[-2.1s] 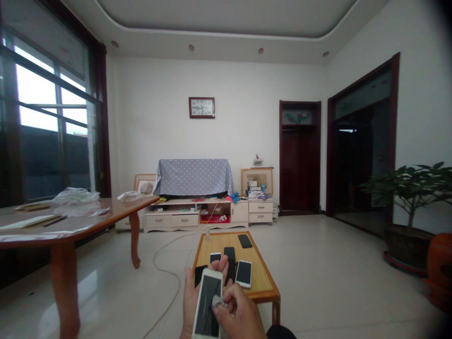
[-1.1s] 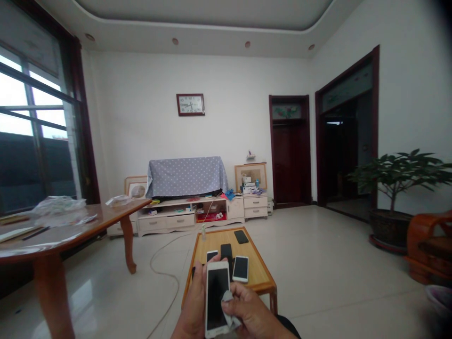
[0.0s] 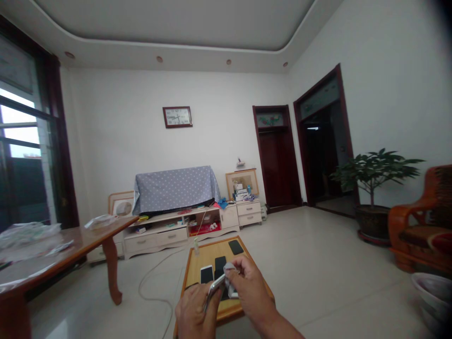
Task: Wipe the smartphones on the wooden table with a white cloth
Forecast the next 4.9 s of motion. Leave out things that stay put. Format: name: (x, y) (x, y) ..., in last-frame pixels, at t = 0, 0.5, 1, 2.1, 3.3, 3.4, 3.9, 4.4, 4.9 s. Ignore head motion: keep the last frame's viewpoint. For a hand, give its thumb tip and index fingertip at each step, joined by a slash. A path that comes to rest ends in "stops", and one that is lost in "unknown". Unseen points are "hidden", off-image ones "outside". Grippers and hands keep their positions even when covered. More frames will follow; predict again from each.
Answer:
white smartphone: (214, 289) (214, 294) (214, 298) (213, 296) (213, 307) (216, 300) (217, 299) (221, 304) (216, 307)
white cloth: (229, 275) (224, 282) (224, 289) (224, 288) (219, 305) (226, 295) (231, 295) (237, 293) (232, 302)
right hand: (226, 267)/(230, 271) (223, 281)/(222, 288) (223, 278)/(223, 285) (223, 275)/(226, 280) (220, 290)/(221, 292) (225, 280)/(226, 285) (227, 277)/(228, 283) (233, 275)/(233, 280) (230, 286)/(232, 290)

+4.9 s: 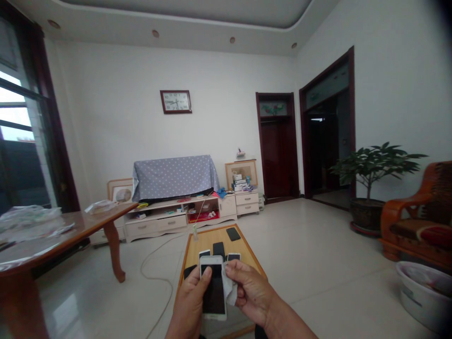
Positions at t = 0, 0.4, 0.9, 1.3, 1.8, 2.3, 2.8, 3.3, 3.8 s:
white smartphone: (213, 287) (215, 291) (212, 290) (206, 285) (207, 287) (216, 293) (208, 288) (203, 285) (204, 286)
white cloth: (229, 283) (228, 277) (225, 281) (224, 305) (222, 296) (225, 272) (224, 300) (224, 319) (223, 309)
left hand: (211, 270)/(216, 261) (213, 271)/(219, 261) (211, 270)/(218, 262) (206, 267)/(214, 266) (207, 267)/(213, 262) (214, 271)/(221, 264) (208, 269)/(213, 265) (202, 267)/(208, 266) (204, 267)/(210, 264)
right hand: (227, 269)/(229, 273) (227, 262)/(230, 263) (225, 268)/(228, 268) (223, 290)/(226, 291) (222, 282)/(225, 282) (224, 258)/(226, 260) (223, 285)/(226, 287) (219, 303)/(222, 304) (220, 292)/(224, 294)

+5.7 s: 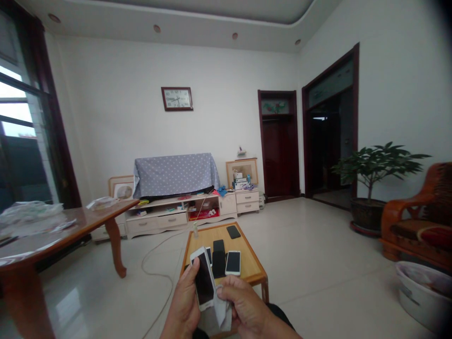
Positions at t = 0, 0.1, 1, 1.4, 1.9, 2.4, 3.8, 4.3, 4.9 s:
white smartphone: (203, 279) (207, 279) (215, 261) (224, 269) stops
white cloth: (222, 308) (223, 294) (235, 267) (233, 264) (236, 264) (234, 263) (236, 262) (236, 263) (231, 264)
left hand: (204, 260)/(210, 258) (207, 260)/(211, 257) (208, 260)/(204, 255) (228, 275)/(231, 267) (227, 273)/(230, 265) (228, 273)/(229, 263) (220, 275)/(223, 264) stops
right hand: (219, 293)/(223, 291) (221, 282)/(224, 283) (232, 256)/(233, 260) (235, 270)/(233, 271) (237, 252)/(236, 258) (234, 253)/(234, 258) (234, 250)/(234, 256) (235, 250)/(235, 257) (232, 254)/(231, 259)

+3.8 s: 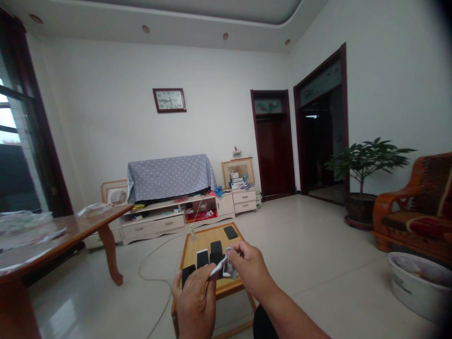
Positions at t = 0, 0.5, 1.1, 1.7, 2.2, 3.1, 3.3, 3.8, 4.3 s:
white smartphone: (216, 269) (217, 270) (215, 271) (217, 271) (217, 268) (211, 278) (203, 277) (202, 280) (201, 275)
white cloth: (230, 265) (230, 266) (224, 268) (231, 265) (232, 264) (224, 258) (218, 282) stops
left hand: (214, 279)/(217, 268) (215, 281)/(218, 270) (216, 280)/(218, 269) (216, 280)/(218, 270) (216, 279)/(218, 269) (207, 262)/(211, 257) (201, 261)/(206, 260) (201, 264)/(206, 262) (200, 258)/(203, 256)
right hand: (227, 252)/(228, 258) (228, 253)/(228, 259) (224, 257)/(224, 263) (228, 252)/(229, 259) (228, 251)/(229, 258) (220, 248)/(224, 251) (216, 269)/(220, 270) (216, 271)/(220, 272) (214, 275)/(219, 275)

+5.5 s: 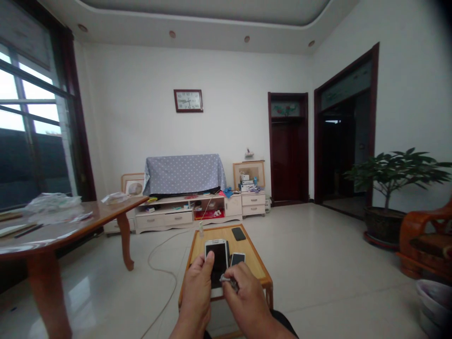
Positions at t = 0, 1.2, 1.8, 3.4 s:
white smartphone: (217, 266) hidden (204, 265) (220, 230)
white cloth: (227, 279) (214, 255) (211, 260) hidden
right hand: (228, 281)/(225, 283) (215, 262)/(213, 261) (214, 261)/(212, 263) (220, 246)/(225, 242)

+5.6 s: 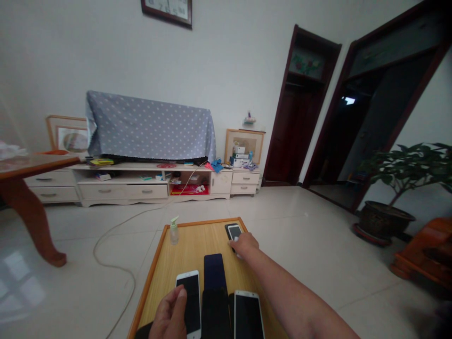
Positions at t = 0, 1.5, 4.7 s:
white smartphone: (235, 234) (245, 242) (245, 242)
right hand: (231, 242)/(240, 239) outside unknown

